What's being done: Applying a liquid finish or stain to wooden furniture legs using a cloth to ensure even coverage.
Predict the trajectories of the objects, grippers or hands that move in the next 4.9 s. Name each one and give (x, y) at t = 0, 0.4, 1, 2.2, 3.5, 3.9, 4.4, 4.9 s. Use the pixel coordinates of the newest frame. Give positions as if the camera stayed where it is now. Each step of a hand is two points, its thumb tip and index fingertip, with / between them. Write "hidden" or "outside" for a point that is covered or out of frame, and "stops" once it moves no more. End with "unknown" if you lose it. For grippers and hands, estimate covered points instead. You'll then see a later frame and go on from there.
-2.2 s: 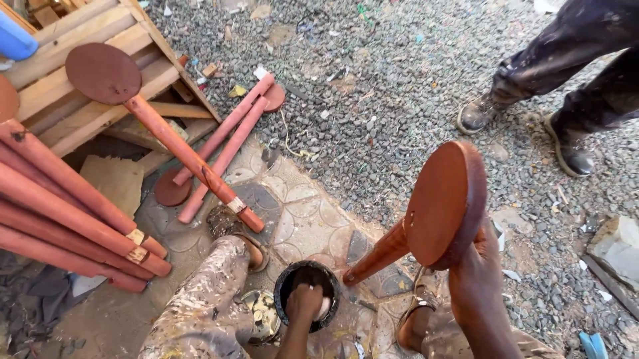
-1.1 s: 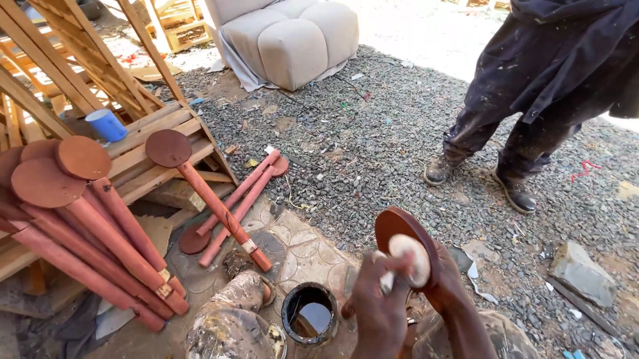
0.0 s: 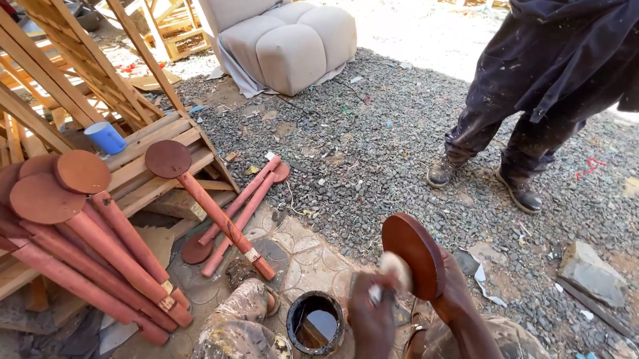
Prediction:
reddish-brown wooden leg with round disc top: (412, 256) (412, 259) (400, 246) (376, 278) (368, 237) (375, 261) stops
balled-up white staining cloth: (392, 273) (409, 302) (417, 294) (359, 221) (390, 277) (342, 287) (350, 300) (349, 293)
left hand: (398, 283)/(395, 285) (409, 305)/(405, 310) (421, 305)/(422, 294) (359, 212)/(363, 214) (397, 304)/(406, 290) (353, 304)/(352, 292) (338, 290)/(346, 292) (340, 299)/(355, 289)
right hand: (413, 263)/(406, 252) (407, 285)/(398, 274) (391, 265)/(377, 255) (381, 260)/(371, 248) (375, 272)/(374, 246) (385, 258)/(388, 245) (379, 264)/(386, 254) (380, 265)/(389, 254)

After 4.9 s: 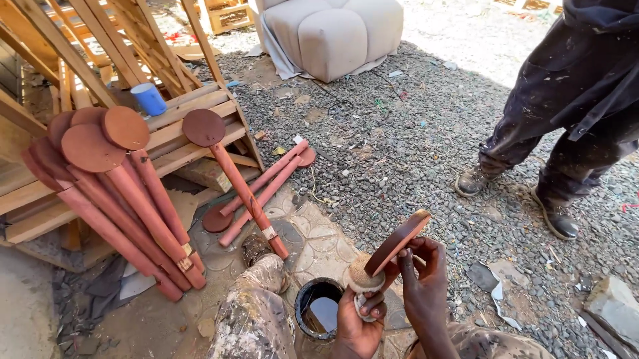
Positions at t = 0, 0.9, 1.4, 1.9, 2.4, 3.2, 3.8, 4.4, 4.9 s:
reddish-brown wooden leg with round disc top: (395, 245) (394, 244) (387, 206) (414, 197) (403, 205) (375, 277) (441, 297) (443, 281) (441, 246)
balled-up white staining cloth: (364, 277) (319, 238) (322, 311) (332, 326) (337, 301) (353, 266) (416, 277) (412, 240) (446, 278)
left hand: (356, 281)/(372, 274) (303, 239)/(306, 237) (323, 318)/(322, 308) (330, 308)/(324, 317) (336, 280)/(337, 290) (333, 262)/(343, 254) (412, 276)/(412, 266) (415, 248)/(414, 244) (446, 286)/(447, 285)
right hand: (402, 254)/(412, 245) (401, 248)/(411, 243) (387, 215)/(404, 212) (412, 207)/(428, 206) (397, 219)/(415, 219) (438, 253)/(411, 230) (472, 299)/(442, 270) (465, 277)/(443, 230) (473, 263)/(451, 220)

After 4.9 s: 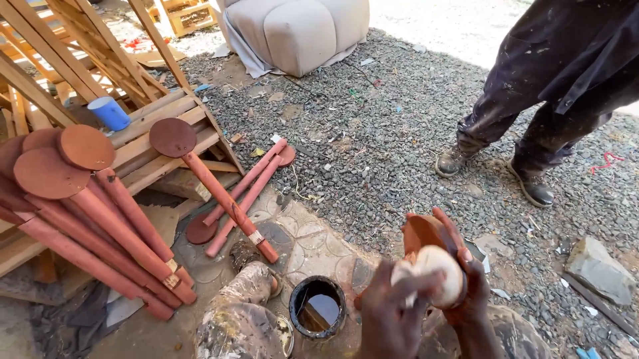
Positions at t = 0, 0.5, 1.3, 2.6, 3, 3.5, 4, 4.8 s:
reddish-brown wooden leg with round disc top: (427, 239) (448, 250) (447, 262) (448, 253) (450, 255) (442, 261) (446, 266) (448, 271)
balled-up white staining cloth: (434, 275) (451, 294) (424, 308) (391, 302) (395, 304) (404, 297) (397, 311) (412, 241)
left hand: (435, 284)/(436, 282) (450, 300)/(449, 287) (415, 296)/(419, 294) (408, 316)/(411, 311) (409, 316)/(409, 313) (386, 298)/(404, 295) (374, 304)/(391, 302) (406, 254)/(403, 245)
right hand: (461, 256)/(435, 210) (480, 253)/(451, 212) (480, 256)/(451, 221) (482, 246)/(473, 218) (478, 246)/(473, 217) (467, 256)/(468, 221) (474, 261)/(475, 228) (479, 267)/(448, 237)

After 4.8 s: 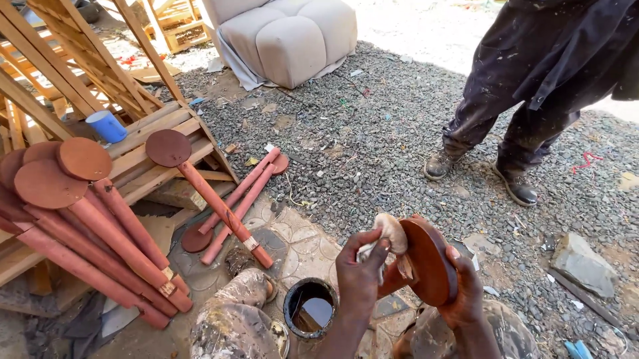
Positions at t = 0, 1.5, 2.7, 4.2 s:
reddish-brown wooden leg with round disc top: (426, 262) (421, 264) (412, 273) (410, 272)
balled-up white staining cloth: (389, 234) (358, 257) (358, 243) (392, 325)
left hand: (384, 247)/(381, 239) (363, 270)/(365, 258) (342, 246)/(361, 250) (388, 314)/(392, 314)
right hand: (452, 255)/(426, 231) (449, 254)/(419, 220) (438, 267)/(416, 226) (446, 270)/(425, 244)

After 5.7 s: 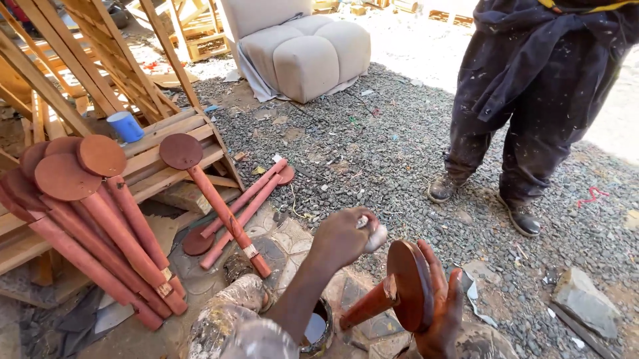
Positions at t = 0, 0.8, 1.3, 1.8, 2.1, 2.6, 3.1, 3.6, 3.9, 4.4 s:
reddish-brown wooden leg with round disc top: (407, 287) (400, 261) (349, 264) (386, 272) (410, 278) (423, 279) (418, 288) (422, 285) (418, 280) (401, 283)
balled-up white staining cloth: (374, 234) (362, 256) (294, 230) (334, 226) (354, 230) (366, 292) (369, 283) (397, 245) (364, 258) (358, 243)
left hand: (375, 232)/(374, 232) (401, 293)/(362, 243) (331, 256)/(290, 218) (371, 254)/(328, 211) (394, 254)/(348, 217) (359, 282)/(365, 276) (359, 264)/(376, 271) (394, 241)/(396, 242) (356, 241)/(362, 247) (369, 234)/(361, 236)
right hand: (458, 274)/(420, 244) (420, 262)/(422, 239) (406, 255)/(377, 245) (436, 258)/(392, 251) (466, 269)/(423, 257) (471, 279)/(450, 265) (457, 288)/(430, 246) (483, 281)/(432, 245) (485, 281)/(432, 245) (473, 278)/(419, 241)

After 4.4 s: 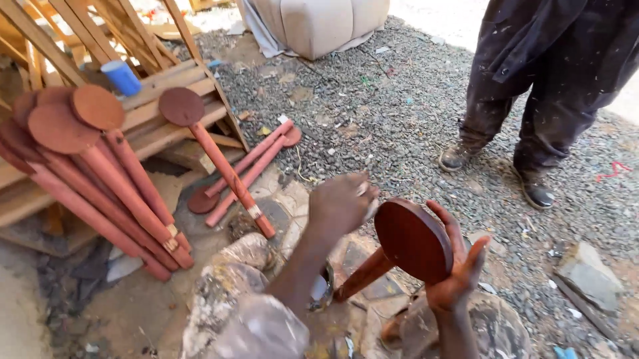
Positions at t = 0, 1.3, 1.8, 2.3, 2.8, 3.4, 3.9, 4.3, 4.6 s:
reddish-brown wooden leg with round disc top: (409, 242) (384, 235) (355, 240) (363, 199) (370, 197) (390, 199) (399, 211) (395, 208) (402, 208)
balled-up white staining cloth: (368, 199) (393, 176) (356, 163) (339, 238) (358, 249) (307, 205) (368, 245) (348, 210) (365, 249)
left hand: (381, 191)/(372, 192) (387, 196)/(391, 195) (351, 185)/(357, 182) (340, 255)/(345, 248) (344, 244)/(359, 247) (288, 206)/(310, 205) (350, 238)/(365, 237) (335, 211)/(343, 199) (365, 245)/(361, 244)
right hand: (489, 243)/(434, 202) (382, 202)/(363, 196) (364, 212)/(353, 200) (376, 206)/(369, 192) (381, 211)/(377, 196) (402, 210)/(401, 203) (405, 219)/(406, 214) stops

